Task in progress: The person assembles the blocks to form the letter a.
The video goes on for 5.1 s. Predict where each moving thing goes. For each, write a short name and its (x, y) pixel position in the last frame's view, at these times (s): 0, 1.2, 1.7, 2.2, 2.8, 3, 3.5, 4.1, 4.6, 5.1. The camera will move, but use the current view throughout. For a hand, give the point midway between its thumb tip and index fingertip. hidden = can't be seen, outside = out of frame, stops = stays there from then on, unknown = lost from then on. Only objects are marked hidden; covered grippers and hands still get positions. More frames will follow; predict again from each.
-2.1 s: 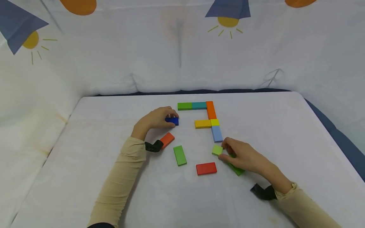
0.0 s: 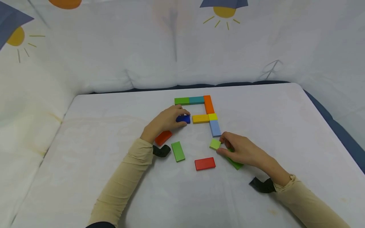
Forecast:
left hand: (189, 120) (191, 121) (191, 122) (192, 122) (183, 122) (179, 123) stops
right hand: (221, 151) (221, 151) (221, 151) (221, 150) (225, 129) (219, 126) (218, 125) (217, 125) (218, 127) (220, 131)

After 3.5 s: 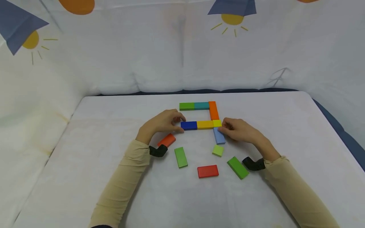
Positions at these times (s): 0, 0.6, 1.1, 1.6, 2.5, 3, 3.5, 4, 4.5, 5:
red rectangular block: (208, 172) (208, 172) (208, 172) (208, 172) (208, 172) (208, 172) (208, 172) (209, 172) (208, 171) (206, 163)
left hand: (184, 128) (184, 128) (184, 128) (184, 129) (190, 126) (205, 165) (205, 177) (204, 177) (201, 176) (200, 169)
right hand: (223, 131) (222, 131) (223, 133) (224, 137) (226, 144) (226, 153) (225, 158) stops

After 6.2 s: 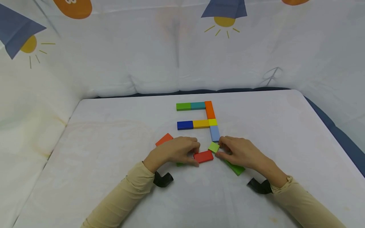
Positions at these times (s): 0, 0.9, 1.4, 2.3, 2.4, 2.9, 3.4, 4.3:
green rectangular block: (236, 167) (236, 167) (236, 167) (235, 165) (234, 165) (233, 163) (231, 161) (229, 159)
left hand: (198, 162) (199, 161) (175, 138) (171, 139) (171, 139) (171, 139) (173, 136) (172, 134)
right hand: (220, 154) (221, 154) (229, 157) (234, 166) (234, 166) (232, 164) (230, 162) (228, 160)

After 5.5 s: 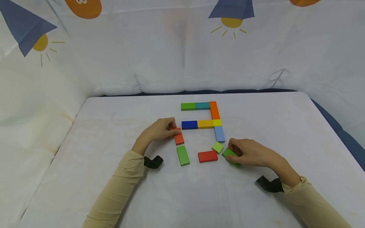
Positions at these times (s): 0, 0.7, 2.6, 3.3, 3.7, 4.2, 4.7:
left hand: (177, 132) (178, 132) (178, 130) (186, 159) (186, 159) (188, 158) (190, 157)

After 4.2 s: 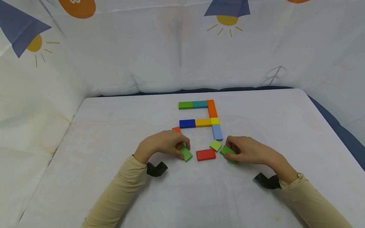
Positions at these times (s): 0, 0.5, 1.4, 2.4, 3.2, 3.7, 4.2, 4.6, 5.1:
left hand: (186, 157) (188, 156) (183, 138) (202, 158) (208, 160) (207, 158) (199, 147) (181, 144) (186, 155)
right hand: (230, 156) (229, 155) (228, 154) (227, 152) (227, 151) (227, 151) (227, 151) (227, 150) (221, 148)

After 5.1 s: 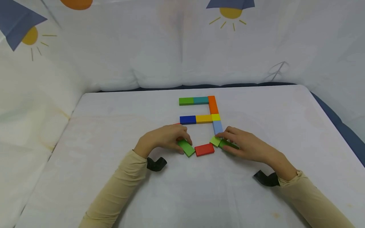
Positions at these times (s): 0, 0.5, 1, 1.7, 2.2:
left hand: (187, 152) (186, 152) (176, 125) (175, 129) (173, 132)
right hand: (222, 146) (223, 147) (222, 147) (228, 150) (227, 150)

